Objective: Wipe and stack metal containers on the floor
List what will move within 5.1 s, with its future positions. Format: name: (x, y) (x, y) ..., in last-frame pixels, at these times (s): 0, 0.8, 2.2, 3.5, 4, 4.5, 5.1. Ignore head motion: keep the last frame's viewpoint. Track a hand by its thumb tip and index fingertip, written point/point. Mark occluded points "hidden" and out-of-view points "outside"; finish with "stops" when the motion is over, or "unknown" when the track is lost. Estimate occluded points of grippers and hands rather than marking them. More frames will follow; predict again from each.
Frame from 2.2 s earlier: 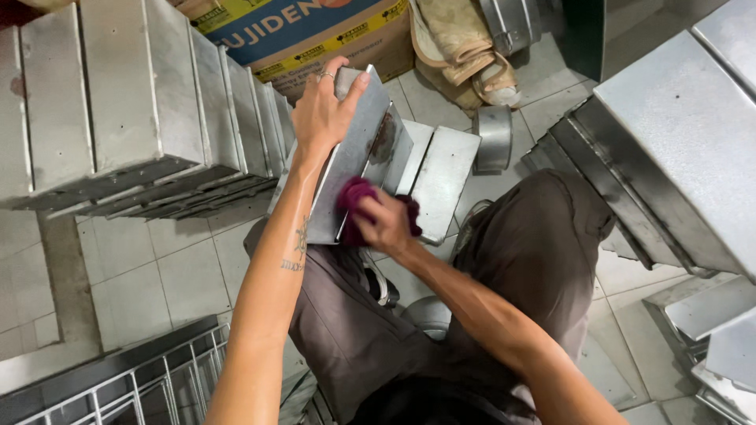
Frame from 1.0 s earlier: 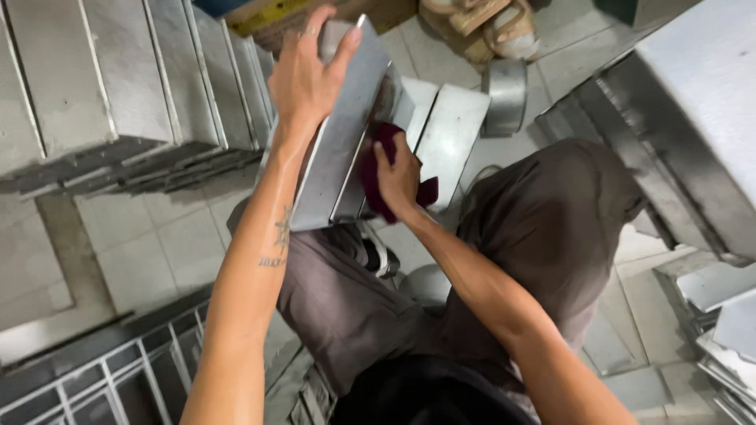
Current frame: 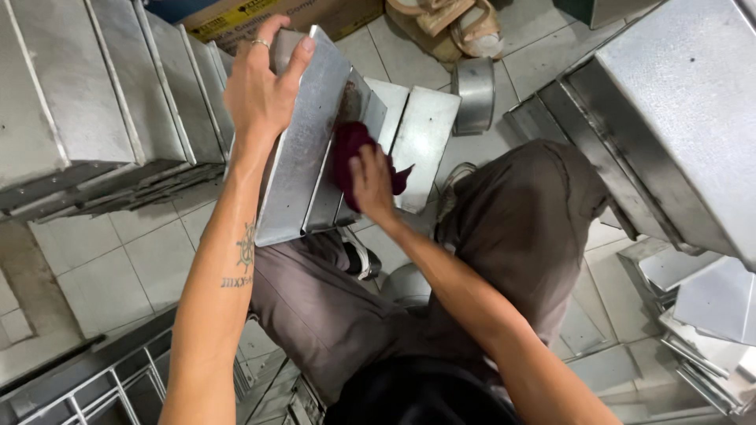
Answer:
maroon cloth: (354, 157) (355, 143) (337, 149) (342, 115) (352, 100) (365, 112) (354, 89)
joined set of metal loaf pans: (310, 142) (304, 146) (298, 153) (295, 158) (303, 152) stops
left hand: (307, 42)/(290, 24) (306, 39)/(291, 24) (318, 40)/(298, 15) (329, 45)/(297, 19) (326, 45)/(296, 20) (314, 40)/(294, 16) (321, 47)/(299, 21)
right hand: (355, 159)/(357, 146) (352, 130)/(360, 109) (330, 159)/(338, 167) (333, 122)/(343, 120) (334, 110)/(348, 98) (359, 107)/(368, 100) (343, 97)/(357, 97)

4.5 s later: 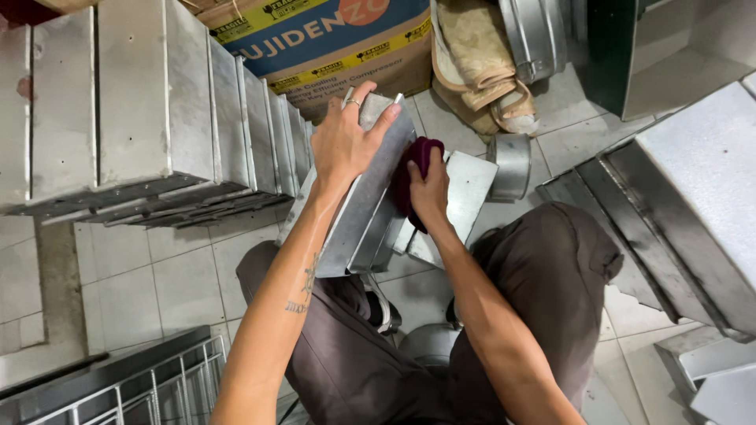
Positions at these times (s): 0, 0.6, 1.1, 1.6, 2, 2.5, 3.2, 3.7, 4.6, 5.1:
maroon cloth: (416, 169) (412, 148) (415, 148) (414, 174) (415, 170) (428, 187) (429, 187) (426, 206) (413, 175) (394, 211)
left hand: (394, 105)/(375, 86) (398, 110)/(379, 90) (398, 106)/(379, 88) (395, 111)/(376, 88) (396, 109)/(378, 89) (394, 112)/(376, 93) (360, 106)/(352, 91) (360, 101)/(348, 87) (382, 109)/(364, 92) (369, 105)/(374, 90)
right hand: (412, 164)/(420, 159) (402, 153)/(415, 154) (403, 158)/(412, 157) (411, 173)/(418, 163) (411, 171)/(427, 153) (417, 179)/(433, 169) (406, 184)/(416, 172) (388, 238)/(400, 214) (385, 181)/(403, 148) (342, 239)/(342, 224)

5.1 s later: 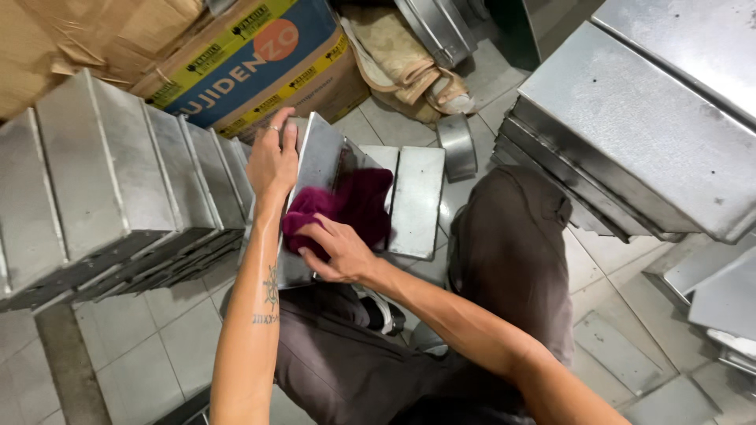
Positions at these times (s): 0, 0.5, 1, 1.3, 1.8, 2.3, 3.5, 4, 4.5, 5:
maroon cloth: (340, 210) (335, 134) (311, 181) (316, 197) (341, 174) (399, 104) (466, 87) (450, 94) (467, 92) (463, 98)
joined set of metal loaf pans: (313, 195) (306, 206) (297, 203) (292, 210) (305, 208) (343, 210) (329, 218) (315, 220) (317, 181) (345, 195)
left hand: (291, 124)/(294, 109) (272, 187)/(263, 150) (273, 235)/(259, 199) (275, 231)/(262, 193) (285, 235)/(268, 195) (299, 214)/(372, 175) (286, 239)/(276, 170) (275, 261)/(251, 189) (298, 202)/(240, 157) (342, 199)/(290, 148)
right hand: (300, 249)/(295, 235) (330, 152)/(324, 124) (303, 249)/(289, 249) (285, 190)/(287, 189) (317, 121)/(302, 116) (412, 57)/(423, 40) (488, 38)/(492, 25) (472, 45)/(477, 34) (497, 35)/(508, 16) (489, 35)/(494, 29)

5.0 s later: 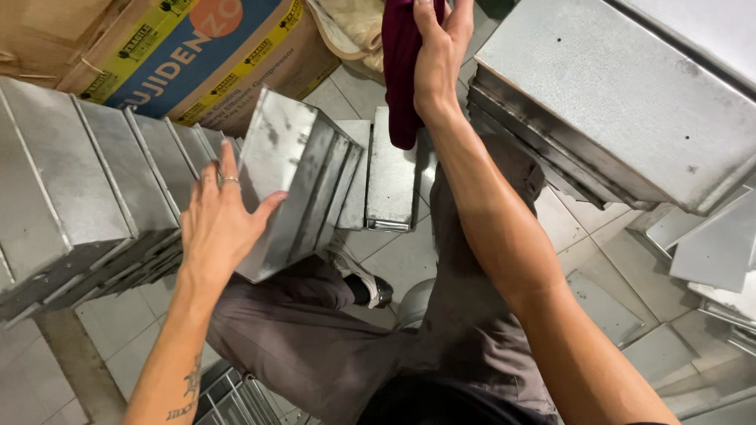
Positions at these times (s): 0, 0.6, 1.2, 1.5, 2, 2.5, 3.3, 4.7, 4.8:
maroon cloth: (402, 68) (406, 65) (401, 19) (390, 34) (367, 81) (258, 207) (251, 178) (252, 238) (239, 246)
joined set of metal loaf pans: (293, 183) (288, 193) (288, 193) (288, 193) (287, 191) (275, 191) (265, 203) (262, 196) (263, 196)
left hand: (286, 190)/(223, 139) (386, 173)/(393, 140) (414, 140)/(402, 112) (408, 164)/(403, 165) (278, 256)/(273, 238) (271, 270)/(208, 232) (268, 271)/(200, 233) (273, 287)/(203, 252) (274, 285)/(211, 253)
right hand: outside outside/(438, 1) outside outside (374, 34)/(396, 9) (239, 251)/(213, 230) (245, 167)/(235, 152) (269, 282)/(250, 251) (254, 273)/(231, 253)

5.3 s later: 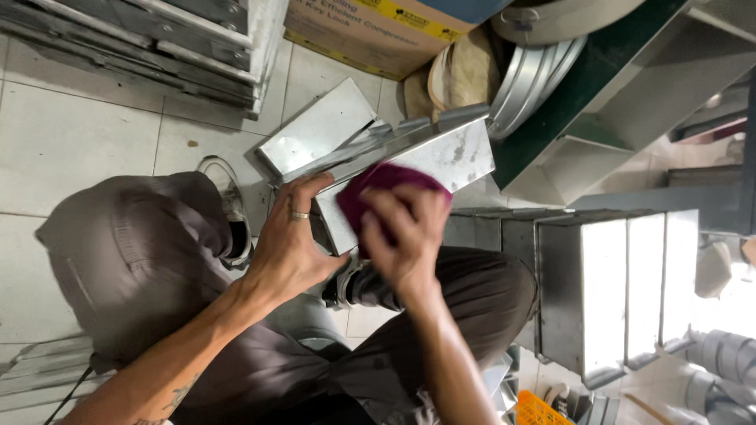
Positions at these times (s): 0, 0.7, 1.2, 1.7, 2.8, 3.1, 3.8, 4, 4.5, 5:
maroon cloth: (384, 192) (456, 185) (445, 187) (450, 194) (440, 185) (404, 219) (407, 211) (347, 228) (334, 216) (353, 225)
joined set of metal loaf pans: (402, 171) (397, 182) (399, 183) (400, 182) (401, 183) (407, 185) (409, 174) (401, 159) (394, 132) (399, 142)
left hand: (343, 252)/(329, 176) (351, 252)/(333, 183) (348, 253)/(332, 185) (350, 253)/(334, 187) (353, 250)/(331, 183) (353, 255)/(333, 189) (355, 241)/(323, 165) (356, 231)/(305, 146) (336, 195)/(292, 116) (339, 205)/(297, 126)
right hand: (375, 211)/(375, 193) (465, 149)/(478, 138) (442, 177)/(453, 160) (452, 170)/(461, 157) (436, 164)/(444, 155) (402, 212)/(408, 201) (415, 199)/(430, 199) (343, 221)/(358, 218) (331, 202)/(347, 197) (339, 202)/(347, 188)

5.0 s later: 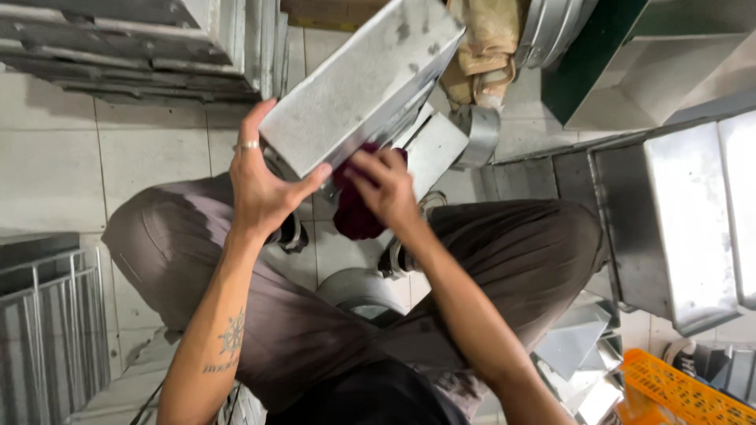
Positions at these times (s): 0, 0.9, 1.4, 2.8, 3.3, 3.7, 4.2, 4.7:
maroon cloth: (364, 191) (342, 180) (330, 185) (331, 192) (333, 184) (327, 191) (332, 189) (335, 196)
joined set of metal loaf pans: (364, 92) (354, 83) (354, 87) (356, 90) (356, 83) (359, 90) (353, 87) (347, 88)
left hand: (328, 172)/(268, 103) (318, 165)/(261, 98) (312, 163)/(263, 100) (286, 149)/(269, 103) (289, 148)/(272, 101) (290, 152)/(274, 105) (299, 157)/(267, 102) (304, 150)/(250, 91)
right hand: (346, 172)/(349, 156) (311, 176)/(317, 163) (327, 159)/(338, 149) (319, 193)/(329, 182) (322, 195)/(330, 188) (322, 193)/(329, 183) (323, 196)/(328, 188) (321, 200)/(326, 194)

